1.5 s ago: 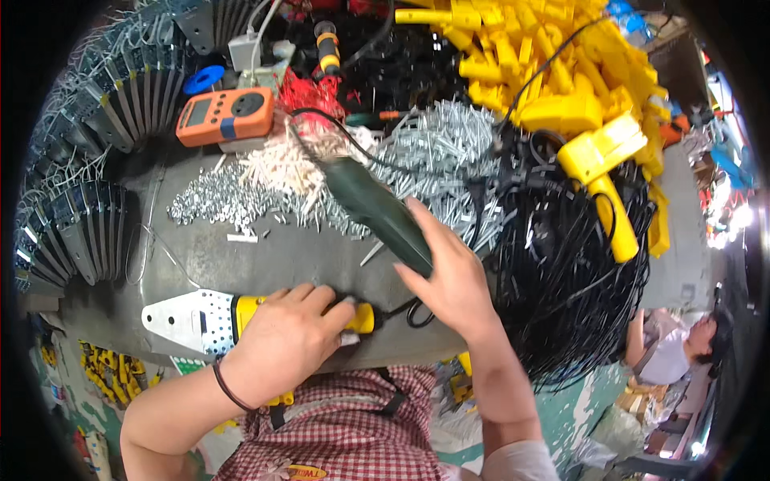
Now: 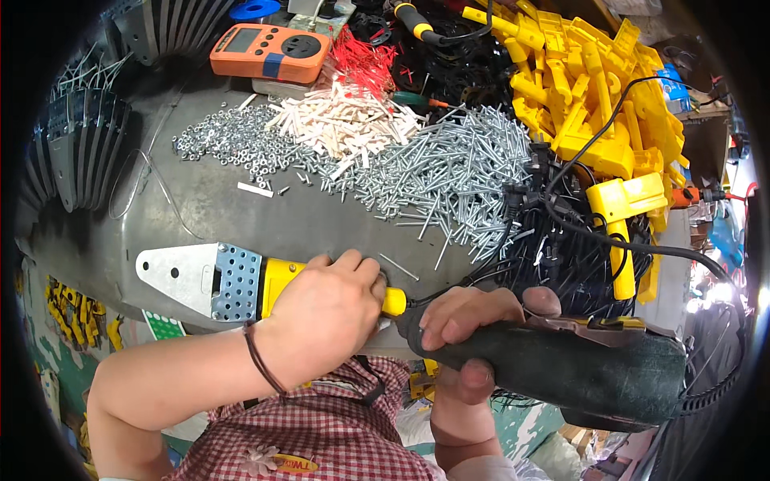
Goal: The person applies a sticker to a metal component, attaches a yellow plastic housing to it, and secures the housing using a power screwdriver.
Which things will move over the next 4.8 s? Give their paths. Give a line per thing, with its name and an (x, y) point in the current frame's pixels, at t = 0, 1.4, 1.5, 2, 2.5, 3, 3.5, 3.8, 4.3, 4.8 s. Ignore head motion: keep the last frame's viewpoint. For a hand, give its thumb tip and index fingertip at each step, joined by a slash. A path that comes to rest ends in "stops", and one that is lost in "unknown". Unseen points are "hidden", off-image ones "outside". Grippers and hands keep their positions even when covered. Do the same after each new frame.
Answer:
dark green power screwdriver: (553, 367) (472, 455) outside (424, 479) (483, 445) (411, 345) (503, 337) (488, 321) (476, 313) (473, 315)
assembled yellow pipe welder with metal plate and cord: (272, 289) (303, 269) (306, 271) (296, 277) (291, 297) (283, 311) (289, 319) (281, 313) stops
left hand: (366, 310)/(367, 293) (330, 305)/(352, 229) (332, 313)/(352, 237) (297, 290)/(340, 255) (288, 328)/(332, 294) (282, 333)/(329, 317) (276, 336)/(322, 321) (257, 352)/(268, 270) (263, 351)/(261, 275) (269, 345)/(267, 273)
right hand: (482, 390)/(542, 268) (365, 458)/(442, 309) outside/(434, 388) outside/(357, 393) (406, 336)/(327, 394) (306, 376)/(300, 251) (329, 379)/(412, 220) (567, 312)/(542, 261) (546, 305)/(525, 268) (541, 305)/(522, 271)

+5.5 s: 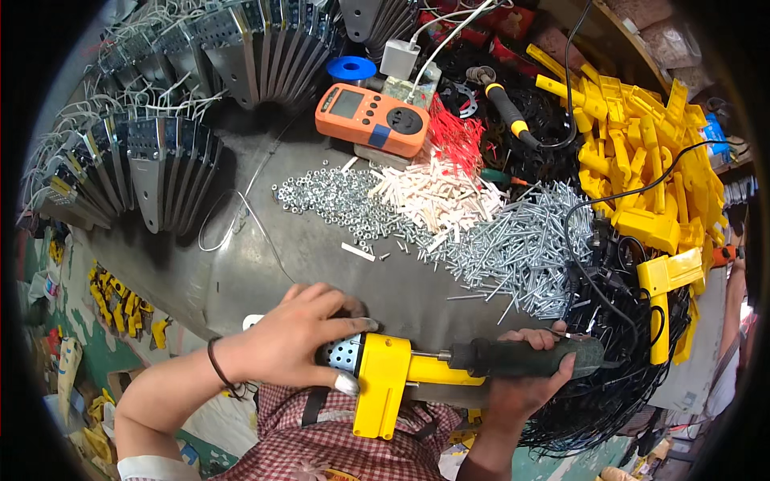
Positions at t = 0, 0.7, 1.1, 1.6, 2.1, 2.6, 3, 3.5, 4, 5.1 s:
dark green power screwdriver: (523, 358) (520, 362) (517, 362) (515, 363) (524, 361) (530, 361) (540, 378) (533, 387) (521, 386) (516, 380)
left hand: (353, 371)/(368, 326) (334, 237)/(345, 226) (318, 273)/(321, 260) (332, 343)/(319, 336) (334, 349)/(333, 330) (337, 356)/(351, 340) (338, 368)/(338, 346) (342, 375)/(337, 342) (334, 369)/(363, 310) (340, 243)/(348, 236)
right hand: (573, 352)/(562, 325) (573, 356)/(563, 323) (570, 357)/(560, 324) (569, 359)/(561, 331) (568, 356)/(563, 331) (575, 357)/(567, 333) (590, 375)/(585, 343) (585, 388)/(579, 353) (573, 388)/(569, 357) (564, 382)/(560, 347)

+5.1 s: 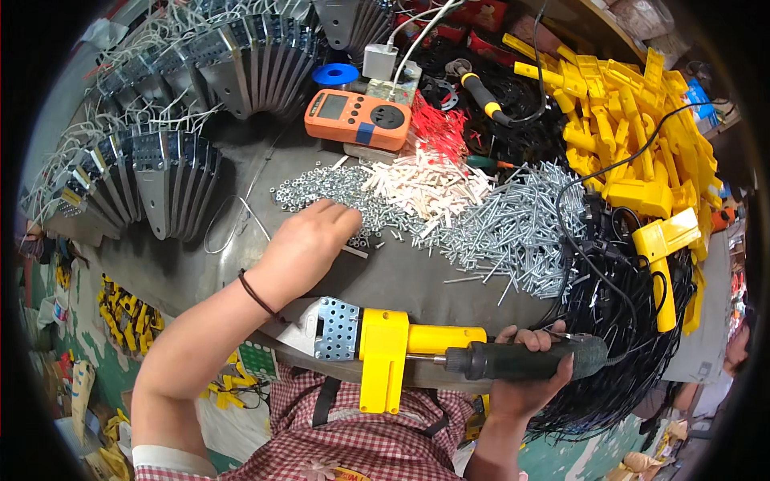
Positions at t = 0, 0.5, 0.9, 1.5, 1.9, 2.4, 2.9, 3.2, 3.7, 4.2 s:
dark green power screwdriver: (523, 361) (521, 362) (523, 364) (530, 362) (529, 362) (518, 361) (708, 266) (702, 273) stops
assembled yellow pipe welder with metal plate and cord: (367, 335) (366, 333) (365, 333) (369, 335) (367, 335) (365, 326) (347, 324) (291, 298) (239, 249) (239, 242)
left hand: (338, 237)/(345, 229) (326, 355)/(324, 352) (328, 352)/(324, 350) (339, 355)/(331, 343) (335, 357)/(329, 347) (339, 348)/(333, 340) (321, 351)/(326, 296) (281, 331)/(261, 269) (214, 259)/(218, 251) (265, 384)/(251, 361)
right hand: (571, 356)/(563, 322) (575, 357)/(565, 320) (572, 361)/(564, 331) (574, 353)/(563, 331) (571, 354)/(560, 330) (562, 352)/(551, 326) (697, 282)/(715, 266) (564, 256)/(564, 239) (406, 104)/(406, 88) (402, 91)/(397, 80)

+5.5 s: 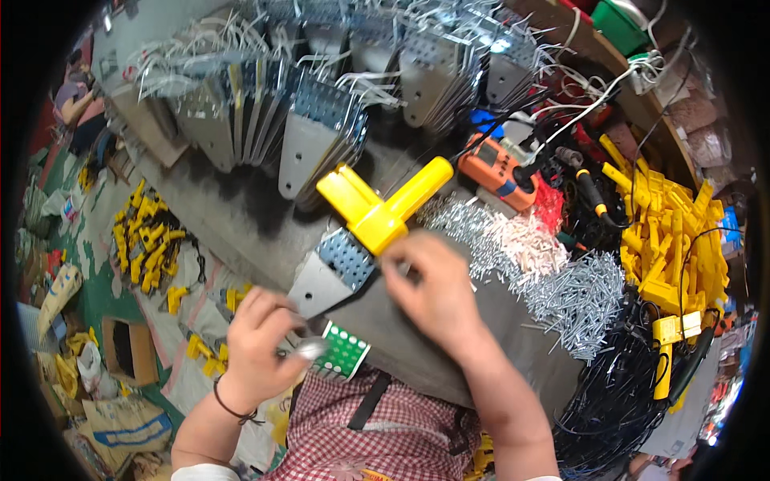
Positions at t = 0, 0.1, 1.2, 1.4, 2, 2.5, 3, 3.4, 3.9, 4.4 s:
assembled yellow pipe welder with metal plate and cord: (369, 234) (377, 235) (230, 354) (246, 350) hidden hidden hidden hidden hidden hidden
yellow plastic housing: (671, 337) (671, 337) (671, 337) (671, 337) (671, 337) (671, 337) (671, 337) (671, 337) (607, 368) (419, 291)
metal heating plate with perforated base and wires: (308, 141) (308, 141) (308, 141) (308, 141) (399, 215) (442, 323) (453, 328) (441, 336) (510, 350) (506, 366)
black plastic ring: hidden hidden hidden (574, 245) (497, 361) (503, 367) (491, 351) (464, 358) hidden hidden
left hand: (315, 343)/(298, 329) (343, 315)/(334, 293) (197, 335)/(197, 325) (234, 330)/(232, 315) (344, 253)/(347, 233) (462, 356)/(477, 353) (463, 362)/(480, 328) (449, 377)/(489, 347) (522, 402)/(526, 342) (393, 314)/(380, 270)
right hand: (388, 269)/(395, 260) (403, 191)/(408, 184) (562, 226)/(571, 218) (564, 251)/(578, 243) (484, 383)/(497, 353) (490, 387)/(511, 358) (475, 365)/(522, 321) (627, 363)/(637, 355) (629, 404)/(626, 393) (539, 350)/(542, 341)

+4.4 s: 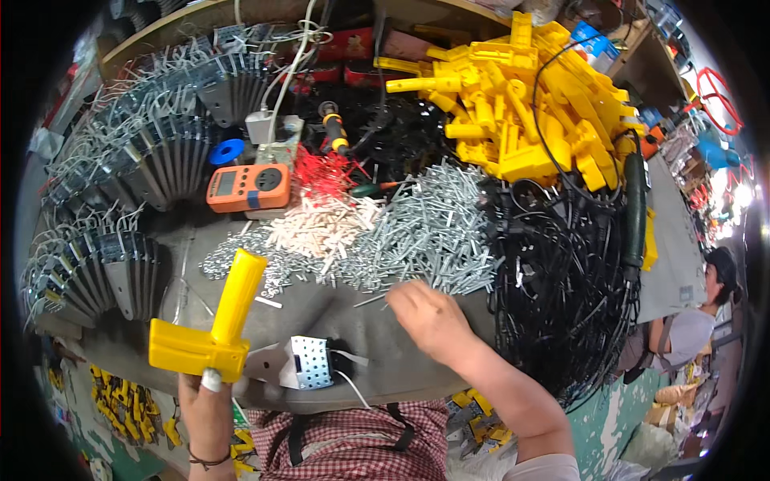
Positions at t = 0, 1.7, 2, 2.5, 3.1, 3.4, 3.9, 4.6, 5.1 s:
dark green power screwdriver: (634, 207) (634, 207) (634, 207) (634, 207) (634, 207) (634, 207) (659, 210) (496, 358) (480, 355)
yellow plastic housing: (217, 340) (304, 339) (280, 317) (293, 375) (360, 340) (356, 337) (348, 348) (352, 367) (359, 367)
metal heating plate with perforated base and wires: (291, 363) (291, 363) (291, 363) (247, 363) (290, 362) (279, 360) (277, 366) (282, 376) (287, 375)
black plastic ring: hidden hidden hidden hidden (338, 366) (319, 366) (310, 370) (316, 387) (326, 384)
left hand: (205, 368)/(197, 338) (315, 359)/(292, 328) (294, 350)/(268, 313) (337, 378)/(330, 329) (335, 389)/(329, 334) (342, 380)/(326, 334) (326, 385)/(314, 341) (326, 406)/(328, 355) (337, 410)/(326, 345)
right hand: (400, 315)/(397, 305) (350, 320)/(370, 292) (322, 355)/(324, 306) (346, 396)/(317, 375) (407, 365)/(383, 332) (407, 357)/(396, 323) (647, 228)/(668, 216) (542, 343)/(526, 318) (530, 342)/(518, 318)

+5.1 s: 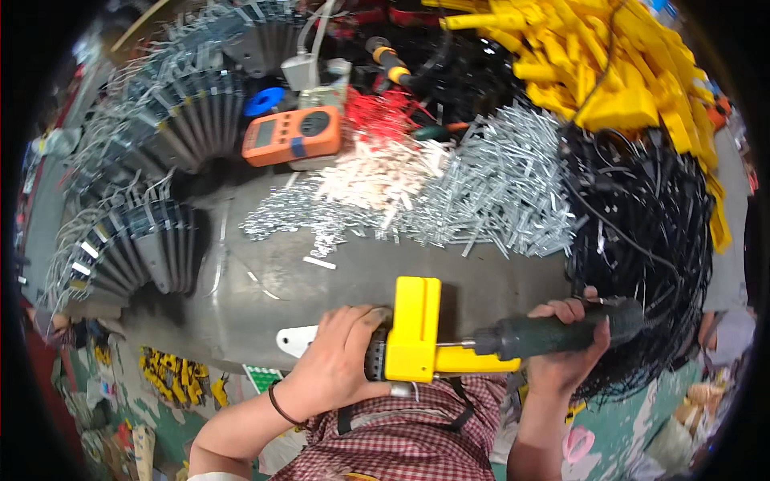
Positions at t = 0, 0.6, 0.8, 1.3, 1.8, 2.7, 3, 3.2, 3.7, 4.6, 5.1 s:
dark green power screwdriver: (553, 332) (552, 330) (546, 330) (545, 332) (548, 329) (564, 353) (550, 351) (550, 352) (548, 354) (545, 356) (561, 353)
yellow plastic housing: (419, 339) (412, 338) (410, 338) (410, 339) (413, 336) (411, 325) (407, 324) (405, 323) (405, 323) (400, 325) (414, 317)
metal heating plate with perforated base and wires: (337, 349) (332, 348) (333, 350) (333, 349) (328, 346) (334, 338) (328, 336) (331, 338) (331, 338) (321, 336) (332, 326)
black plastic ring: (380, 358) (381, 355) (376, 354) (377, 355) (376, 353) (375, 339) (373, 340) (372, 341) (372, 341) (367, 341) (376, 335)
left hand: (390, 387)/(383, 315) (313, 276)/(318, 270) (344, 347)/(346, 337) (354, 352)/(353, 338) (354, 352)/(365, 333) (376, 355)/(357, 316) (372, 353)/(356, 316) (328, 276)/(314, 261) (336, 350)/(326, 340) (356, 368)/(354, 357) (367, 360)/(369, 346)
right hand: (606, 322)/(596, 291) (602, 318)/(589, 283) (599, 317)/(585, 283) (597, 323)/(588, 292) (600, 316)/(591, 286) (617, 343)/(608, 308) (605, 344)/(594, 306) (601, 344)/(593, 311) unknown

